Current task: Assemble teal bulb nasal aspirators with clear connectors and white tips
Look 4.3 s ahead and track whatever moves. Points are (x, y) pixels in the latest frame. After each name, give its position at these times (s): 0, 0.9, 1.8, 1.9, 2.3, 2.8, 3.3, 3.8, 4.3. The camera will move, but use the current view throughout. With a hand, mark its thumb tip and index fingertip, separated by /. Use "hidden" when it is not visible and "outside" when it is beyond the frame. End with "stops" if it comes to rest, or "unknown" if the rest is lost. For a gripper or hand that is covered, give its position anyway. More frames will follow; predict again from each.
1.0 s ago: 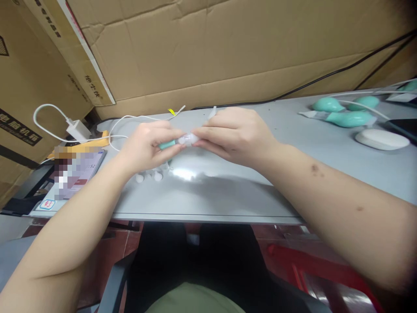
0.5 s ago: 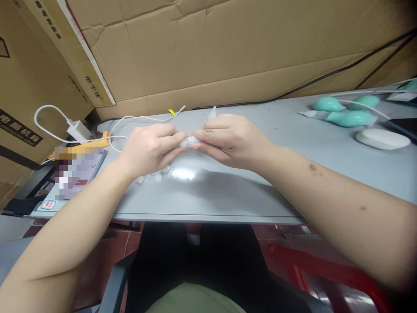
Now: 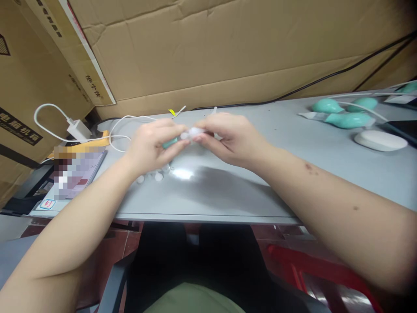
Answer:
teal bulb aspirator with clear connector and white tip: (182, 137) (196, 130) (195, 127) stops
white aspirator tip: (158, 177) (158, 177) (158, 177) (158, 177) (159, 177) (165, 158) (173, 134) (176, 134) (177, 135)
small clear plastic insert: hidden (171, 175) (171, 175) (171, 175) (171, 175) (177, 157) (184, 135) (181, 133) hidden
left hand: (190, 140)/(189, 138) (179, 140)/(177, 134) (168, 151)/(164, 150) (164, 160)/(154, 160) (157, 177)/(153, 174) (159, 176)/(149, 179) (176, 141)/(158, 140) (179, 144)/(178, 123) (176, 141)/(181, 132)
right hand: (192, 135)/(193, 141) (196, 111)/(199, 119) (179, 154)/(176, 159) (178, 164)/(181, 173) (178, 172)/(175, 180) (184, 169)/(186, 180) (180, 140)/(185, 135) (178, 134)/(180, 130) (176, 137)/(182, 134)

